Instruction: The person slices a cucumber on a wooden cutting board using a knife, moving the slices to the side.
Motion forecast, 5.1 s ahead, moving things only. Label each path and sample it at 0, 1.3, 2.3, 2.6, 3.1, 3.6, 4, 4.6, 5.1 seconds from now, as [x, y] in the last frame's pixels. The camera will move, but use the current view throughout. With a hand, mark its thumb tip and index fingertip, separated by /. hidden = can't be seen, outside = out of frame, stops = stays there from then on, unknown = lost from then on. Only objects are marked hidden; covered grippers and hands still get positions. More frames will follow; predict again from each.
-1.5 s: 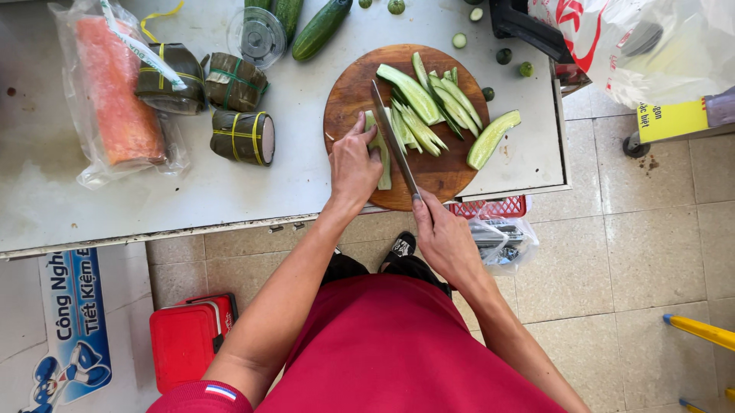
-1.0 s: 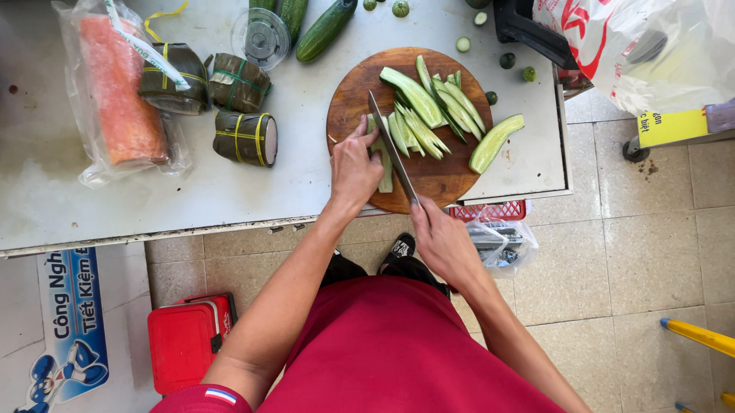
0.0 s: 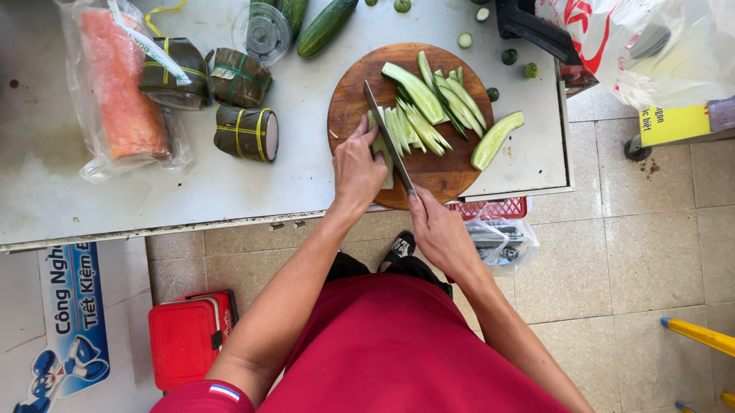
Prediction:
kitchen knife: [390, 146] [395, 146] [394, 145] [395, 158] [399, 154] [396, 163] [394, 145] [392, 161] [401, 153]
right hand: [413, 197]/[413, 187] [416, 202]/[415, 189] [414, 201]/[415, 190] [418, 213]/[418, 203] [418, 205]/[419, 194] [418, 218]/[420, 205] [415, 199]/[415, 189] [414, 214]/[415, 203] [419, 207]/[420, 194]

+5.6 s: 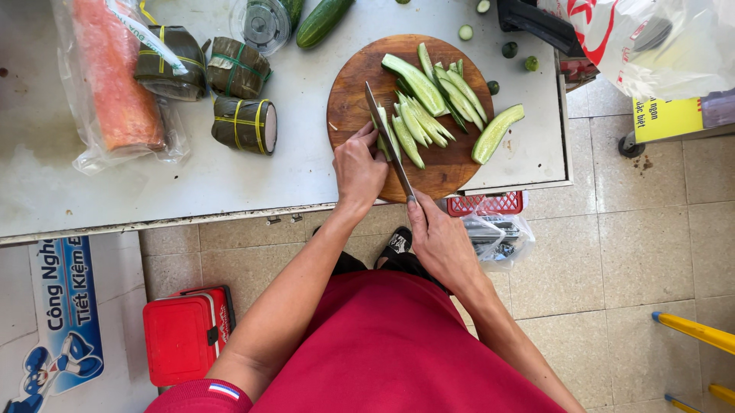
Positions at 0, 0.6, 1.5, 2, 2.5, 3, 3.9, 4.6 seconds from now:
kitchen knife: [392, 148] [406, 141] [423, 152] [410, 124] [405, 122] [409, 144] [407, 139] [406, 135]
cucumber slab: [416, 83] [416, 83] [410, 55] [382, 136] [389, 126] [388, 119] [389, 124] [391, 133]
left hand: [381, 149]/[383, 129] [376, 151]/[380, 130] [386, 31]/[402, 21] [377, 128]/[375, 104] [387, 138]/[384, 112] stops
right hand: [412, 203]/[413, 191] [424, 198]/[424, 187] [450, 193]/[445, 186] [429, 182]/[430, 170] [423, 181]/[425, 168] [426, 202]/[428, 188] [427, 192]/[426, 185] [428, 189]/[427, 180]

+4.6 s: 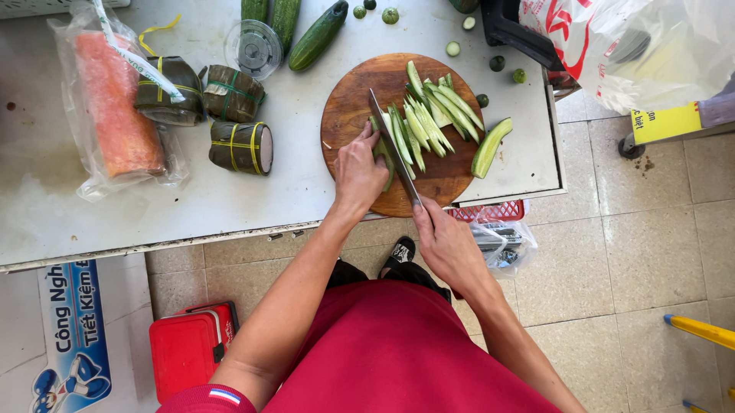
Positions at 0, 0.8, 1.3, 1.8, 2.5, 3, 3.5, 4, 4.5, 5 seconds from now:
kitchen knife: [395, 155] [395, 146] [396, 144] [396, 149] [401, 154] [386, 146] [384, 141] [395, 156] [387, 160] [393, 161]
right hand: [418, 207]/[419, 198] [413, 200]/[412, 190] [415, 197]/[416, 186] [416, 198]/[415, 188] [419, 206]/[421, 197] [407, 199]/[409, 186] [404, 194]/[404, 184] [416, 210]/[417, 200] stops

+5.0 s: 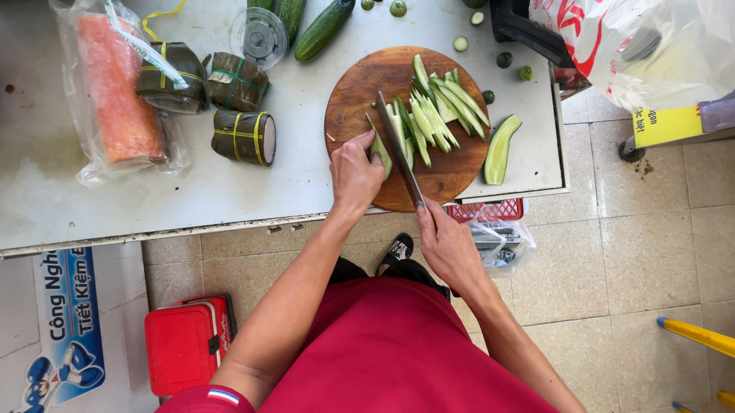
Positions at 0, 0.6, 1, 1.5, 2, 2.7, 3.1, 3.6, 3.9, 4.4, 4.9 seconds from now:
kitchen knife: [400, 155] [395, 158] [388, 147] [389, 140] [387, 142] [394, 158] [394, 153] [385, 145] [387, 149] stops
right hand: [420, 207]/[419, 196] [417, 210]/[418, 200] [410, 198]/[410, 186] [409, 196]/[411, 184] [409, 195]/[407, 184] [415, 213]/[416, 201] [416, 207]/[415, 197] [406, 200]/[407, 190] [407, 201]/[407, 192] [411, 203]/[412, 191] [412, 202]/[414, 192]

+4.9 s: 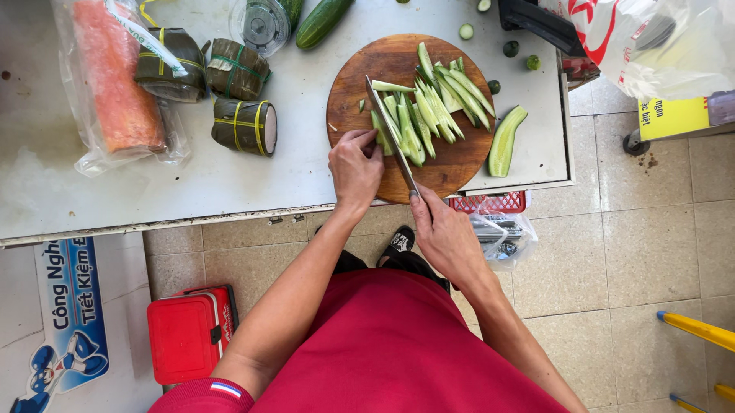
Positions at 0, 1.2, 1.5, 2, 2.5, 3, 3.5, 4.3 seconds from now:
kitchen knife: [393, 142] [397, 149] [395, 149] [395, 158] [394, 158] [413, 137] [388, 139] [409, 141]
curved cucumber slab: [503, 140] [503, 140] [503, 140] [503, 140] [503, 140] [503, 140] [513, 130] [343, 131]
left hand: [377, 147]/[374, 131] [379, 146]/[373, 131] [381, 147]/[377, 139] [382, 144]/[377, 139] [384, 143]/[377, 141] [399, 105]/[403, 89] [513, 160]/[515, 160] [352, 113]/[339, 103]
right hand: [415, 196]/[416, 186] [418, 206]/[421, 194] [414, 206]/[417, 193] [416, 217]/[418, 203] [414, 214]/[415, 200] [433, 198]/[431, 186] [428, 212]/[428, 210] [432, 190]/[423, 188]

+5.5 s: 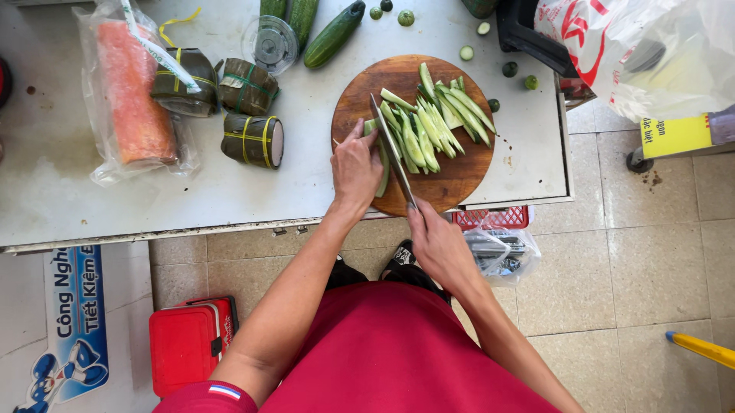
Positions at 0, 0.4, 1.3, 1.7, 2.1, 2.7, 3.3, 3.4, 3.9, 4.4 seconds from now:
kitchen knife: [394, 157] [389, 148] [386, 148] [384, 145] [389, 149] [383, 147] stops
curved cucumber slab: [379, 157] [379, 156] [378, 156] [377, 156] [376, 155] [374, 149] [372, 140] stops
right hand: [413, 210]/[413, 197] [410, 202]/[412, 189] [407, 200]/[408, 189] [404, 198]/[406, 189] [410, 205]/[412, 192] [401, 198]/[406, 188] [405, 200]/[406, 185] [400, 197]/[402, 184] [398, 190]/[401, 178] [399, 195]/[401, 185]

